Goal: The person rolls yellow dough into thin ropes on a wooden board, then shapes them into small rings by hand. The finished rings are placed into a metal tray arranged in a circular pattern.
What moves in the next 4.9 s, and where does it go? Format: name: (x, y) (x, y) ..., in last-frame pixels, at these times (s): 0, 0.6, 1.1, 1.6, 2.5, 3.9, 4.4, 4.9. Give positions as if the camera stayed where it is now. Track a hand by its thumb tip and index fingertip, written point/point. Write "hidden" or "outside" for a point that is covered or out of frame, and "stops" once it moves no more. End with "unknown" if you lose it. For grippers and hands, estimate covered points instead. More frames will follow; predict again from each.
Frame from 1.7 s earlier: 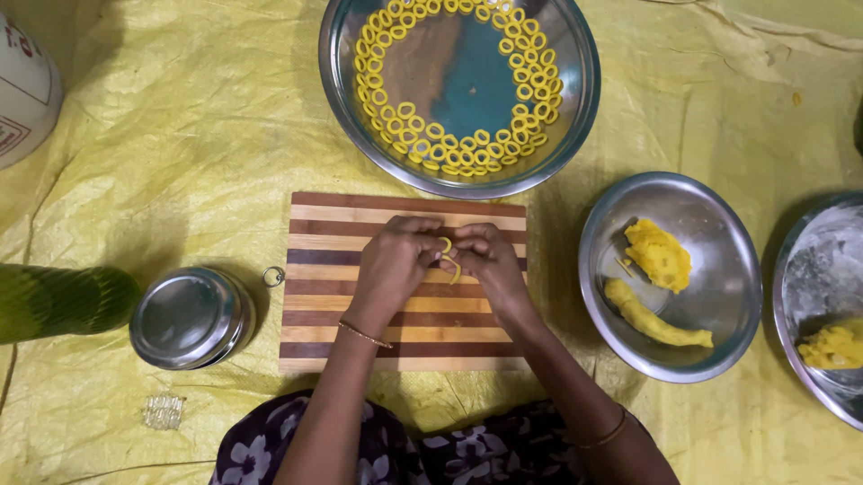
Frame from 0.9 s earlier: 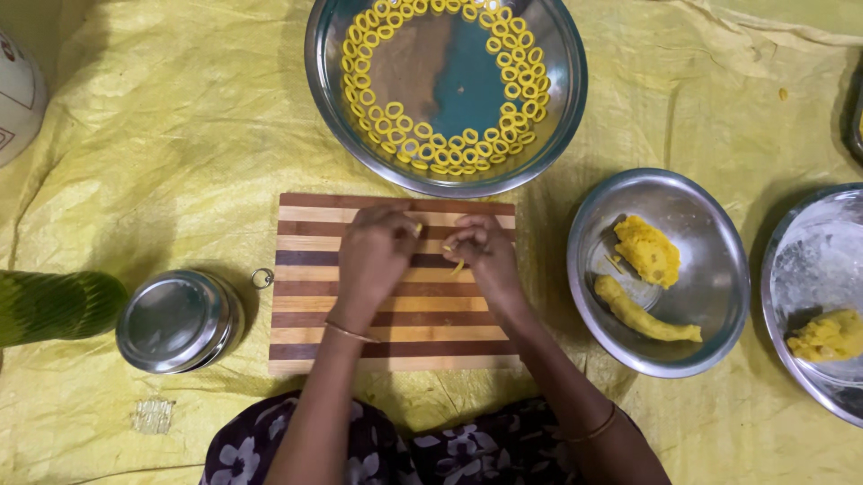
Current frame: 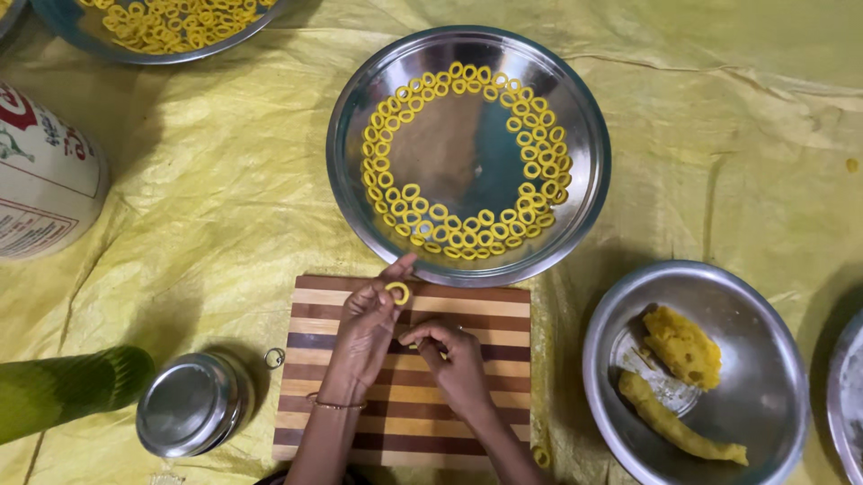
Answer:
small yellow dough ring: (396, 292) (393, 310) (399, 299) (399, 293) hidden (495, 213) stops
thin yellow dough piece: (413, 346) hidden hidden (415, 343) (435, 348) (434, 358) (436, 356) (443, 330)
left hand: (392, 298)/(391, 297) (388, 290)/(394, 303) (388, 292)/(394, 300) (389, 298)/(395, 293) (490, 206)/(497, 202) (409, 355)/(421, 342) (424, 361)/(432, 338) (439, 347)/(437, 335)
right hand: (420, 345)/(406, 339) (415, 348)/(401, 342) (415, 347)/(403, 340) (419, 341)/(409, 334) (441, 329)/(434, 319) (468, 320)/(464, 309) (448, 364)/(451, 352) (467, 327)/(462, 314)

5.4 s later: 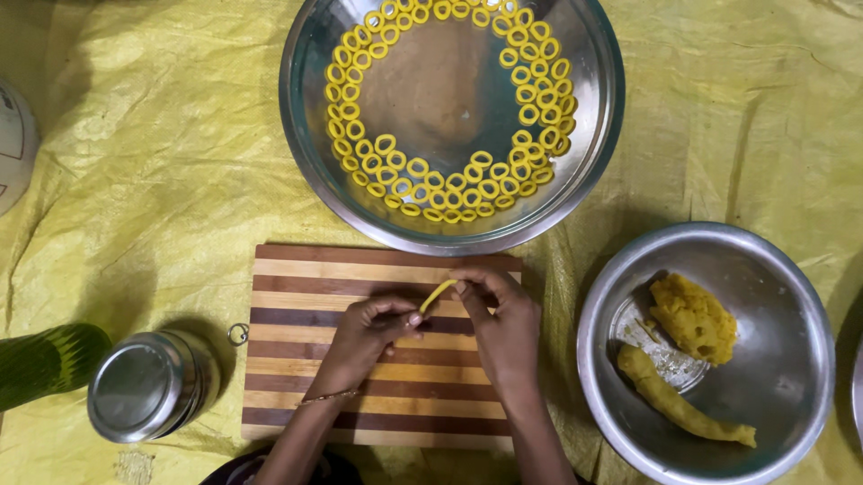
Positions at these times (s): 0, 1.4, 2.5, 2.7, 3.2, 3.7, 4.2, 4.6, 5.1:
thin yellow dough piece: (436, 292) (425, 293) (422, 283) (410, 286) (418, 294) (420, 298) (418, 305) (411, 308) (411, 307)
left hand: (415, 316)/(420, 315) (398, 304)/(404, 289) (408, 312)/(412, 300) (403, 305)/(405, 290) (408, 310)/(414, 293) (415, 315)/(416, 292) (403, 305)/(414, 297) (403, 306)/(404, 299) (400, 307)/(403, 293)
right hand: (463, 289)/(458, 273) (446, 291)/(453, 273) (450, 290)/(453, 276) (434, 304)/(436, 286) (421, 313)/(429, 290) (426, 311)/(433, 286) (426, 306)/(423, 285) (420, 312)/(416, 294) (422, 311)/(417, 290)

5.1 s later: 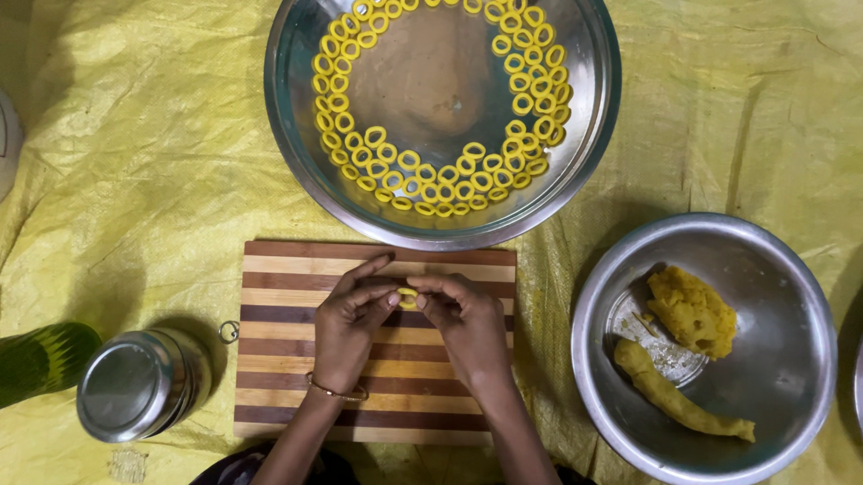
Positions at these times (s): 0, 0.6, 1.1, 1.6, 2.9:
thin yellow dough piece: (407, 298) (395, 287) (398, 292) (394, 245) hidden
left hand: (396, 299)/(398, 284) (389, 293)/(394, 290) (385, 291)/(397, 288) (384, 255)/(390, 251) (474, 122)/(492, 117)
right hand: (418, 303)/(413, 281) (429, 290)/(432, 265) (423, 298)/(410, 279) (417, 293)/(411, 280) (424, 296)/(416, 285)

